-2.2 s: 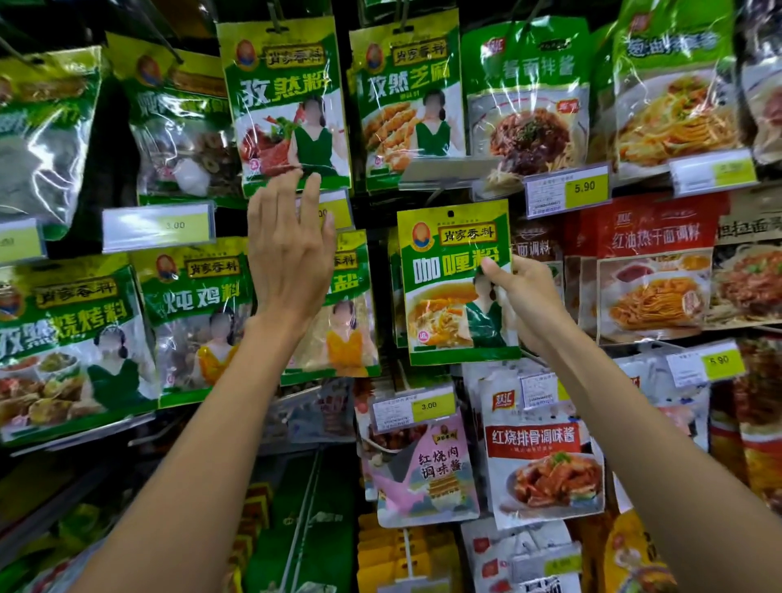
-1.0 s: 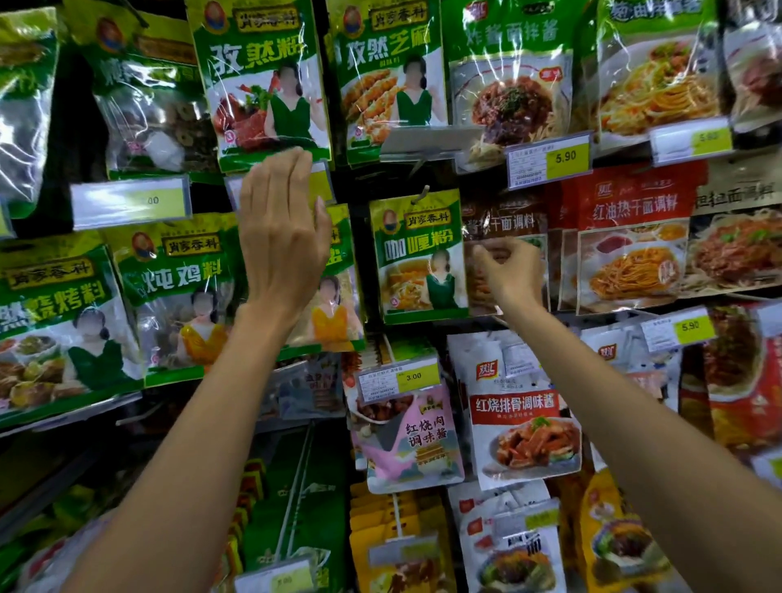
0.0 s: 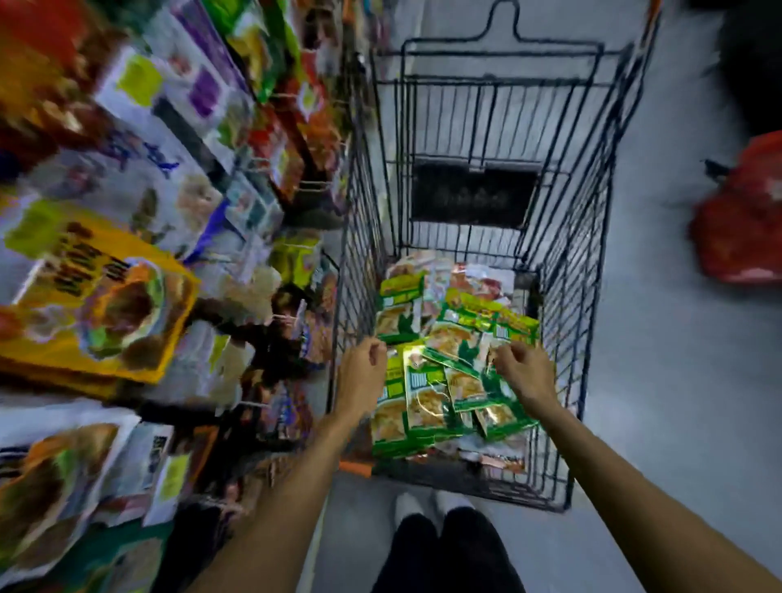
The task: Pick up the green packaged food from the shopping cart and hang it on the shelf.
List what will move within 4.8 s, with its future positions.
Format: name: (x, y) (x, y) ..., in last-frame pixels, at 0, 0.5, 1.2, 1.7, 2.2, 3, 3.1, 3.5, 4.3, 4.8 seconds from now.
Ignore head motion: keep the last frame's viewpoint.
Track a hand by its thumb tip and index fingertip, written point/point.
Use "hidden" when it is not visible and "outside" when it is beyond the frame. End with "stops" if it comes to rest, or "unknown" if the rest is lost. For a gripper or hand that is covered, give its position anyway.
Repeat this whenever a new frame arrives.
green curry powder packet: (459, 333) (460, 331) (479, 320) (436, 197) outside hidden hidden hidden hidden hidden
green curry powder packet: (430, 389) (430, 389) (426, 383) (336, 301) hidden hidden hidden hidden hidden hidden
left hand: (381, 344)/(384, 352) (419, 388)/(395, 381) (420, 383)/(407, 374) (332, 302)/(328, 295) unknown
right hand: (500, 347)/(496, 371) (471, 346)/(487, 363) (474, 341)/(485, 337) (441, 224)/(441, 216) outside unknown

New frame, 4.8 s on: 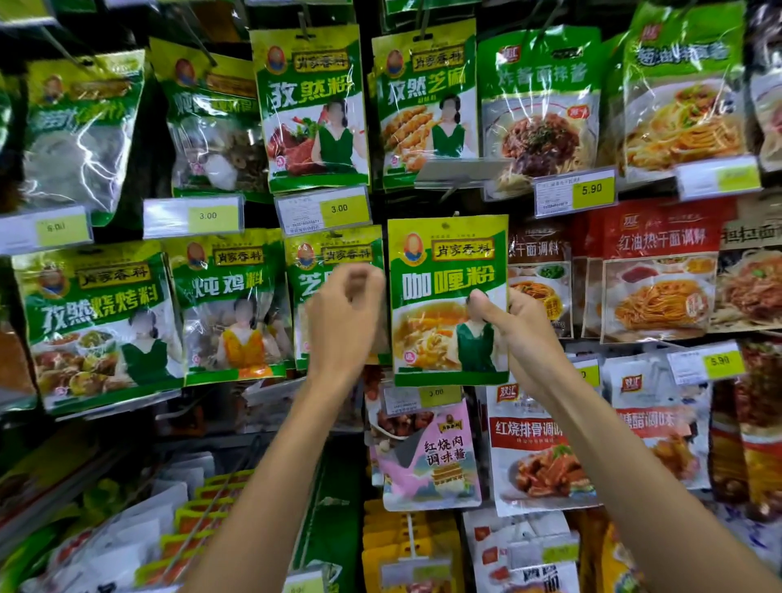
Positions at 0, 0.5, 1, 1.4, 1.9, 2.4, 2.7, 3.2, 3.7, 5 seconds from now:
green curry powder packet: (448, 300) (462, 280) (454, 278) stops
green curry powder packet: outside outside outside outside outside outside outside outside outside (650, 415)
left hand: (380, 269)/(376, 273) (345, 211)/(326, 182) (345, 211)/(328, 178) (368, 227)/(360, 192) outside outside outside outside outside (629, 421)/(620, 398)
right hand: (469, 293)/(459, 301) (477, 267)/(479, 288) (471, 267)/(472, 287) (506, 276)/(508, 280) outside outside unknown

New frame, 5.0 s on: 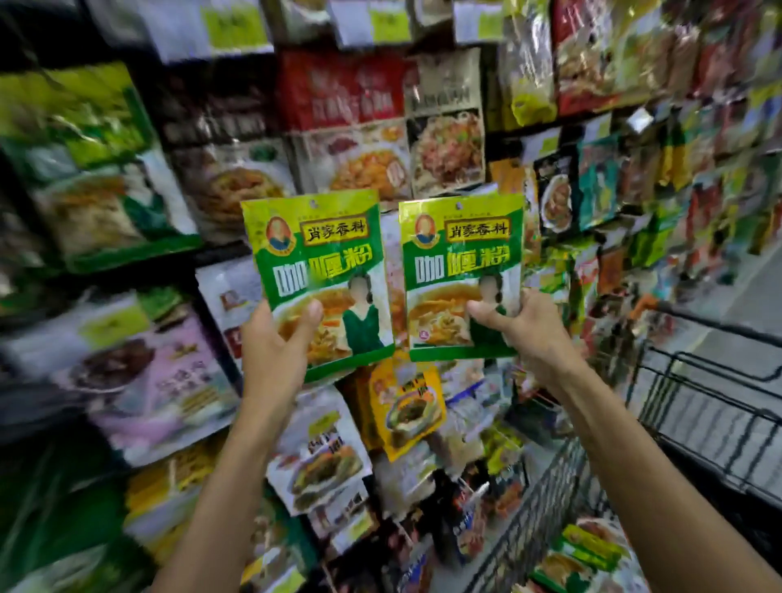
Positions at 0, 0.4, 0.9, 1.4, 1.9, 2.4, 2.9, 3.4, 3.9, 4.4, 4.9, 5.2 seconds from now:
green curry powder packet: (462, 276) (214, 184) (96, 165) (108, 174) (104, 170) hidden hidden hidden hidden hidden hidden hidden
green curry powder packet: (319, 284) outside outside outside outside outside (30, 154) (62, 163) (44, 163) stops
left hand: (317, 294)/(309, 275) outside outside outside outside outside outside outside outside (477, 418)/(475, 428) outside outside
right hand: (466, 301)/(522, 319) (236, 217)/(292, 233) (107, 183)/(130, 185) (110, 188)/(140, 187) (140, 178)/(181, 182) (44, 166)/(86, 213) (109, 140)/(129, 174) (118, 149)/(149, 188) (233, 198)/(240, 204) (560, 442)/(551, 458) outside outside

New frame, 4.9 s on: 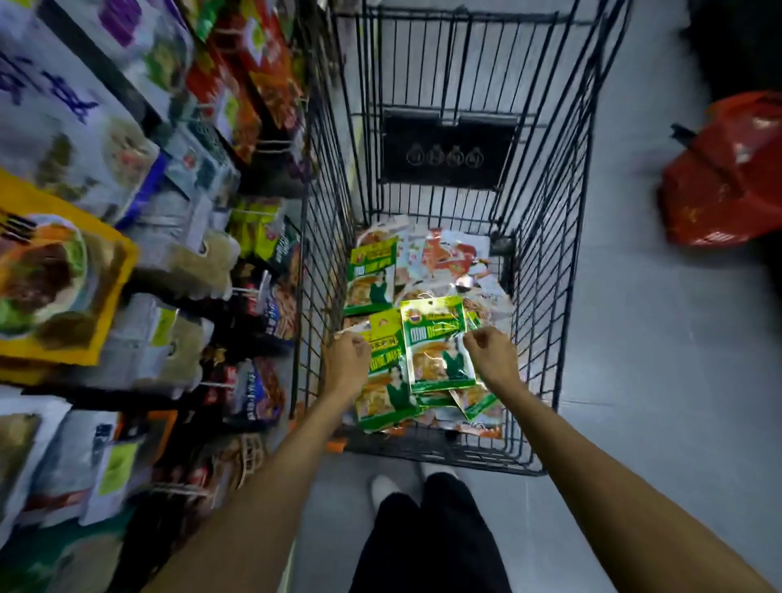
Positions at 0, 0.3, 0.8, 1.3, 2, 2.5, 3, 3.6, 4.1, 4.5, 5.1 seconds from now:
green curry powder packet: (436, 344) (434, 342) (440, 339) (366, 232) hidden hidden hidden hidden hidden hidden hidden
green curry powder packet: (381, 373) (378, 367) (385, 369) (261, 273) hidden hidden hidden hidden hidden hidden hidden
left hand: (366, 341)/(372, 352) (370, 382)/(354, 382) (389, 378)/(376, 380) (277, 286)/(263, 278) unknown
right hand: (467, 333)/(473, 352) (440, 356)/(466, 356) (437, 355)/(450, 354) (379, 252)/(383, 244) unknown

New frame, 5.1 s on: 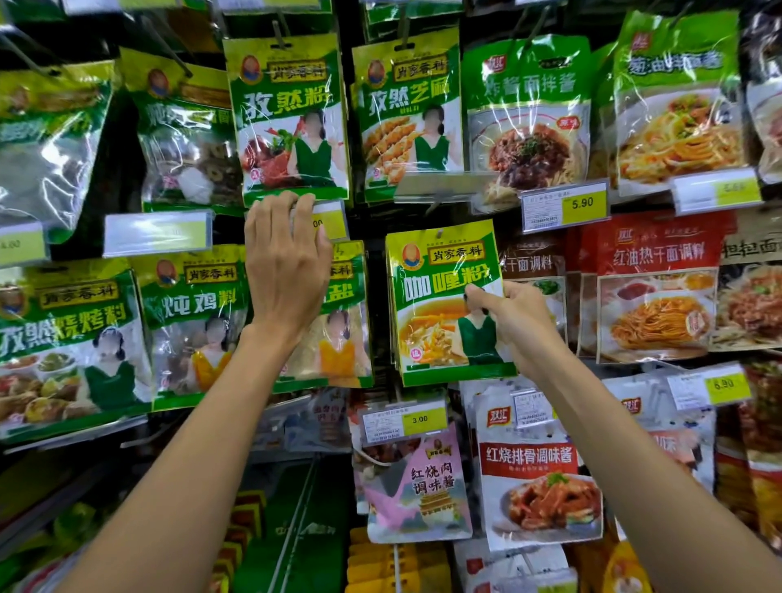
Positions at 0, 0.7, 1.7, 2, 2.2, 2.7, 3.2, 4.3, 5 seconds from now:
green curry powder packet: hidden hidden hidden hidden hidden hidden outside (542, 310) (449, 299)
green curry powder packet: outside outside outside outside outside outside outside (370, 313) (281, 298)
left hand: (313, 223)/(300, 201) (314, 224)/(301, 201) outside outside outside outside outside (375, 332)/(373, 310) (287, 309)/(253, 324)
right hand: (465, 287)/(472, 310) (451, 282)/(465, 297) outside unknown

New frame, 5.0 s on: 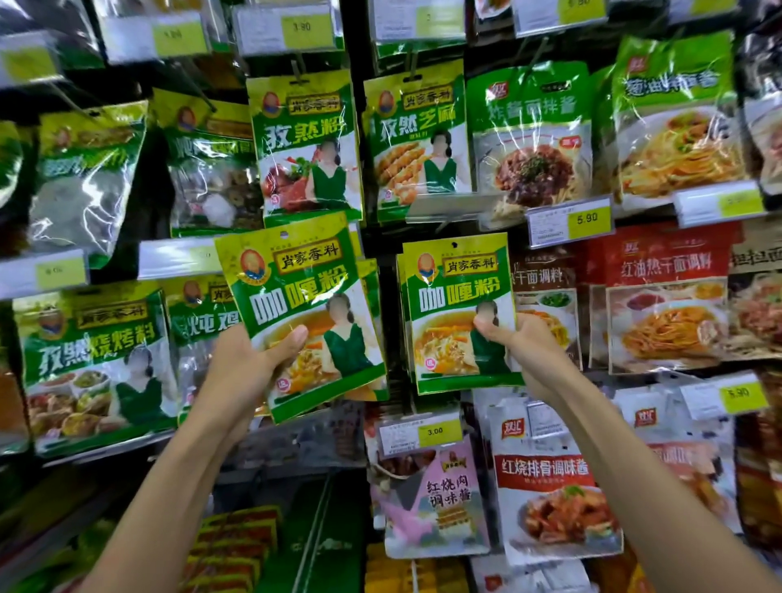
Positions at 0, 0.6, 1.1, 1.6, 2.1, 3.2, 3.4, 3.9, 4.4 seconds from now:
green curry powder packet: (461, 313) (456, 316) (454, 312) (477, 283) hidden hidden hidden hidden hidden
green curry powder packet: (301, 315) (317, 308) (343, 328) (416, 345) (457, 322) (455, 316) (455, 316) hidden hidden
left hand: (306, 325)/(275, 341) (326, 318)/(298, 314) (352, 342)/(343, 332) (421, 357)/(415, 352) (336, 239)/(320, 217) (332, 251)/(320, 220) (390, 299)/(391, 276) outside outside
right hand: (472, 315)/(471, 329) (465, 319)/(468, 324) (475, 314)/(490, 334) (436, 317)/(455, 351) (472, 299)/(477, 330) (497, 308)/(501, 321) (563, 340)/(554, 343) outside unknown

